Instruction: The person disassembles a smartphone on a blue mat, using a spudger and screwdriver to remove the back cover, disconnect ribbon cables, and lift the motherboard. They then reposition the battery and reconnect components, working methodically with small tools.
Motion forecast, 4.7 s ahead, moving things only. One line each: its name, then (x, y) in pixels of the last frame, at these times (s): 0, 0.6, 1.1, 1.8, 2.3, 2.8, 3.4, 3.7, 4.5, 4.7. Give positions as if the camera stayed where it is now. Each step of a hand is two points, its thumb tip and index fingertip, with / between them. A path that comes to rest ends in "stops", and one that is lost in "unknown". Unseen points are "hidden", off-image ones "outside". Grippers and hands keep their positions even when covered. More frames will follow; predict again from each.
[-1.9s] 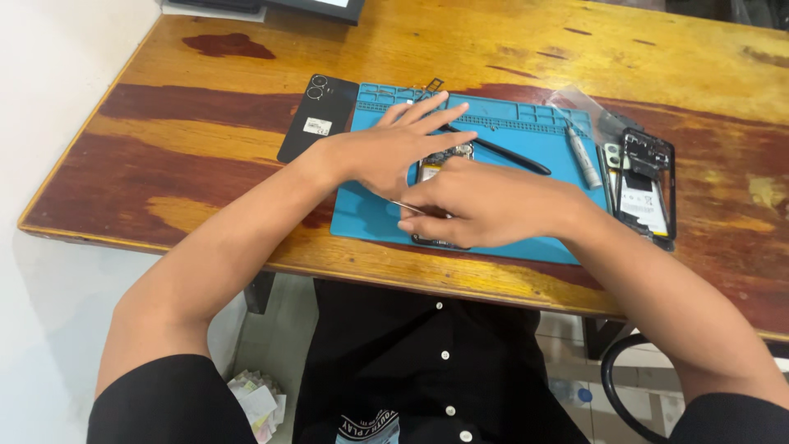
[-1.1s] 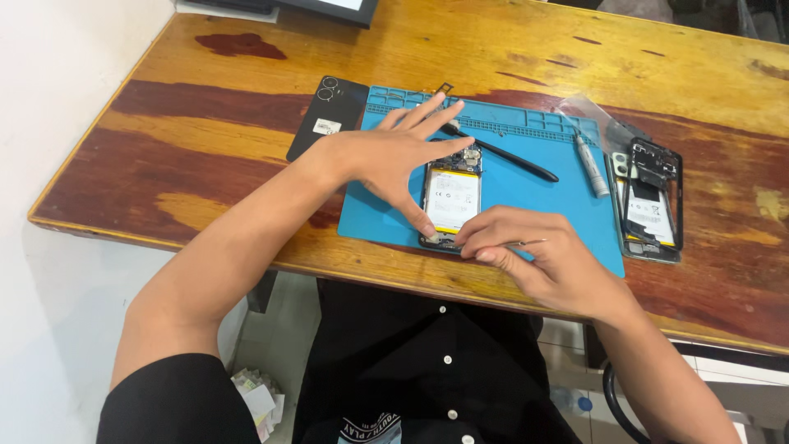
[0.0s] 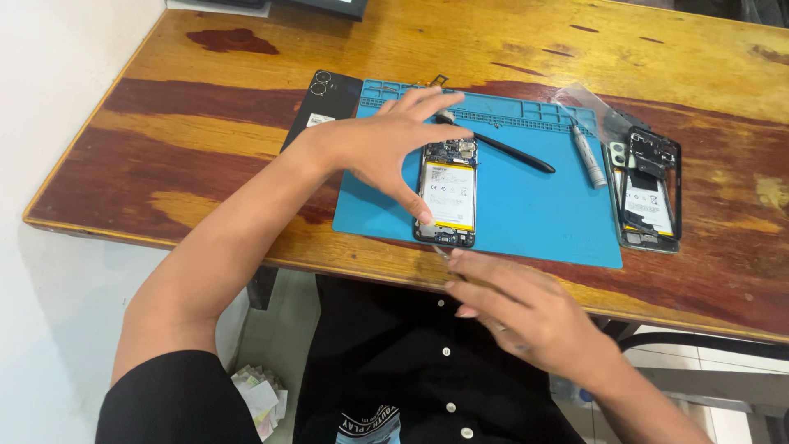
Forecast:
black cleaning brush: (499, 146) (499, 146) (522, 110) (508, 117) (519, 110) (518, 112) (505, 121) (501, 126) (517, 108) (530, 117)
thin silver metal pry tool: (466, 279) (501, 117) (511, 112) (515, 121) (527, 114) (526, 116) (519, 124) (514, 129) (533, 121) (537, 119)
small metal phone cover plate: (430, 231) (434, 236) (439, 140) (440, 103) (447, 89) (440, 87) (440, 88) (439, 92) (439, 73) (436, 100)
left hand: (415, 230)/(465, 144) (431, 239)/(443, 223) (434, 138)/(435, 132) (434, 115)/(446, 91) (436, 86)/(445, 77) (426, 75)/(441, 70) (420, 66)/(427, 83) (423, 64)/(428, 80) (422, 52)/(419, 72) (440, 81)/(430, 91)
right hand: (457, 310)/(450, 282) (479, 129)/(496, 116) (505, 122)/(517, 119) (494, 127)/(502, 128) (497, 116)/(501, 125) (494, 120)/(504, 133) (487, 132)/(503, 136) (487, 136)/(503, 137) (508, 116)/(519, 119) (515, 117)/(528, 120)

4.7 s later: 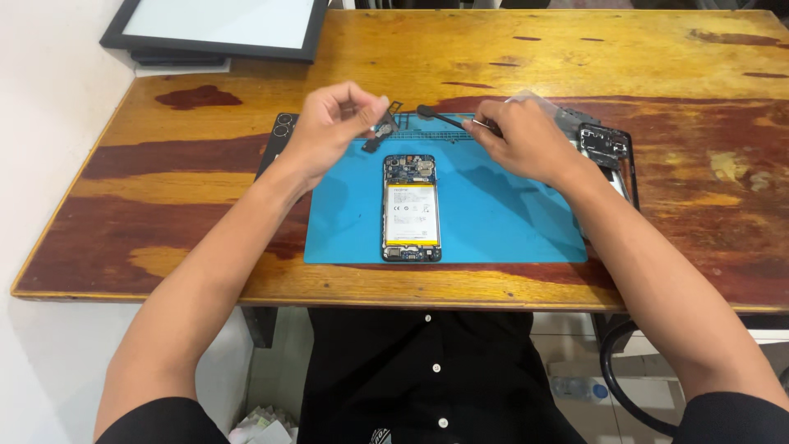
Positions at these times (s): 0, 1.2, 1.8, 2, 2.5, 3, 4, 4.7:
black cleaning brush: (469, 126) (485, 170) (485, 170) (485, 170) (485, 170) (485, 170) (478, 167) (443, 145)
thin silver metal pry tool: (483, 126) (483, 155) (461, 165) stops
small metal phone cover plate: (381, 122) (407, 192) (407, 189) (385, 121) (392, 159) (399, 168) (391, 146) (386, 124)
left hand: (383, 103)/(377, 114) (408, 219)/(398, 192) (403, 211)/(389, 185) (384, 135)/(368, 136) (396, 161)/(380, 155) (401, 175)/(387, 164) (393, 138)/(373, 150) (377, 112)/(361, 132)
right hand: (466, 126)/(480, 127) (483, 156)/(476, 131) (412, 207)/(409, 189) (405, 244)/(398, 222) (397, 274)/(394, 247) (396, 258)/(391, 249) (479, 179)/(485, 165) (446, 152)/(447, 140)

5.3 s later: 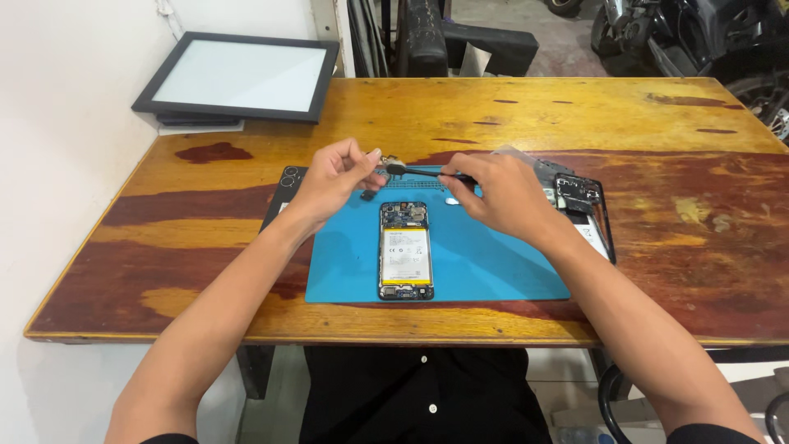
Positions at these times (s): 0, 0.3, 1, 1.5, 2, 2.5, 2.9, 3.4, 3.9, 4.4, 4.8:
left hand: (377, 153)/(365, 169) (380, 158)/(365, 173) (375, 152)/(362, 166) (372, 156)/(357, 170) (362, 142)/(371, 164) (369, 154)/(377, 152) (367, 155)/(368, 160) (374, 164)/(388, 147) (374, 172)/(395, 138) (375, 173)/(389, 126) (379, 177)/(390, 130)
right hand: (444, 181)/(450, 177) (440, 180)/(443, 174) (448, 171)/(448, 167) (438, 182)/(438, 179) (439, 182)/(440, 179) (434, 182)/(439, 183) (434, 183)/(440, 179) (439, 185)/(450, 181) (451, 174)/(467, 171) (451, 176)/(471, 176) (451, 175)/(471, 181)

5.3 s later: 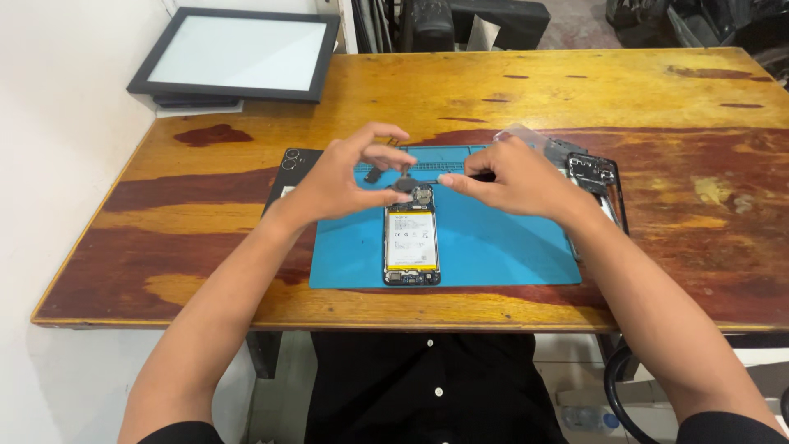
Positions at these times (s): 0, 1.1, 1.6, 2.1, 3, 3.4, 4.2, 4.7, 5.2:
black cleaning brush: (449, 181) (448, 199) (449, 198) (450, 193) (449, 200) (449, 190) (444, 186) (448, 180) (445, 156)
small metal phone cover plate: (404, 183) (404, 200) (407, 201) (406, 198) (404, 198) (402, 198) (401, 198) (400, 184) (389, 145)
left hand: (406, 203)/(406, 140) (399, 221)/(411, 177) (403, 222)/(411, 182) (403, 217)/(411, 180) (400, 220)/(408, 181) (399, 217)/(406, 181) (400, 218)/(409, 185) (399, 201)/(401, 169) (378, 137)/(389, 142)
right hand: (447, 182)/(485, 194) (439, 198)/(467, 205) (443, 196)/(483, 205) (441, 193)/(477, 201) (440, 201)/(477, 209) (443, 196)/(481, 206) (438, 197)/(473, 208) (443, 183)/(487, 198) (442, 162)/(476, 183)

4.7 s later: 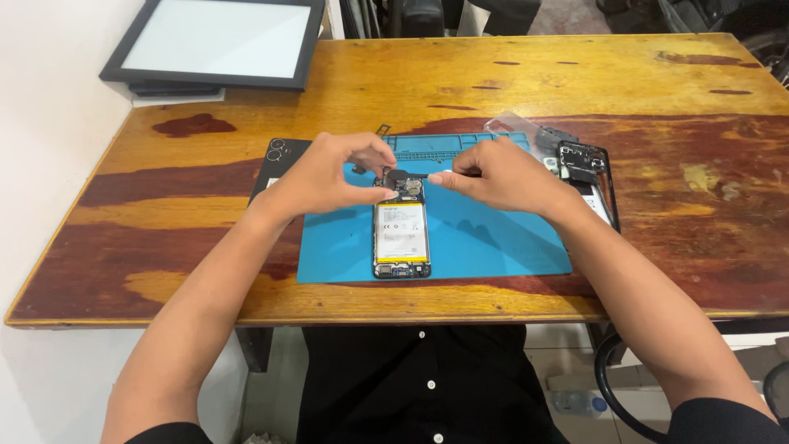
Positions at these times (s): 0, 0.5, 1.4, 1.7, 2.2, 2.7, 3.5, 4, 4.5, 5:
black cleaning brush: (440, 176) (436, 152) (429, 160) (429, 164) (429, 176) (426, 184) (423, 173) (429, 196) (469, 190) (423, 171)
small metal phone cover plate: (391, 180) (380, 141) (372, 158) (370, 159) (373, 160) (377, 169) (377, 157) (379, 158) (403, 196) (398, 198)
left hand: (391, 197)/(392, 165) (369, 133)/(379, 138) (372, 138)/(377, 144) (371, 140)/(374, 145) (376, 145)/(377, 150) (382, 156)/(380, 160) (376, 146)/(374, 150) (374, 144)/(379, 149) (399, 188)/(402, 188) (398, 187)/(404, 187)
right hand: (435, 179)/(480, 194) (434, 158)/(467, 179) (425, 167)/(465, 187) (421, 172)/(464, 192) (420, 184)/(455, 193) (422, 184)/(452, 193) (420, 184)/(451, 192) (423, 197)/(459, 203) (460, 196)/(484, 195) (414, 205)/(405, 194)

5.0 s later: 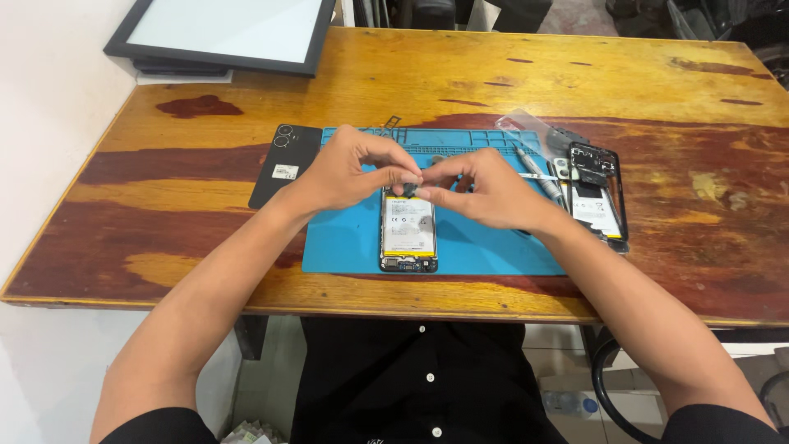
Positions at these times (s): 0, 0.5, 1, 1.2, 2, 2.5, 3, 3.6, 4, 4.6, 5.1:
small metal phone cover plate: (409, 189) (364, 203) (372, 194) (371, 194) (364, 193) (393, 204) (401, 210) (400, 221) (397, 239) (399, 252) (396, 256)
left hand: (411, 178)/(417, 178) (377, 203)/(371, 182) (361, 199)/(372, 184) (362, 200)/(371, 188) (359, 207)/(367, 192) (404, 202)/(418, 175) (404, 200)/(418, 180) (385, 225)/(392, 214) (383, 235)/(385, 225) (390, 233)/(373, 210) (390, 255)/(376, 215)
right hand: (426, 197)/(416, 186) (421, 203)/(418, 188) (421, 208)/(419, 200) (421, 208)/(418, 201) (423, 214)/(419, 205) (419, 219)/(407, 196) (417, 219)/(420, 208) (412, 229)/(423, 222) (410, 248)/(425, 242) (414, 259)/(422, 251) (413, 264)/(421, 255)

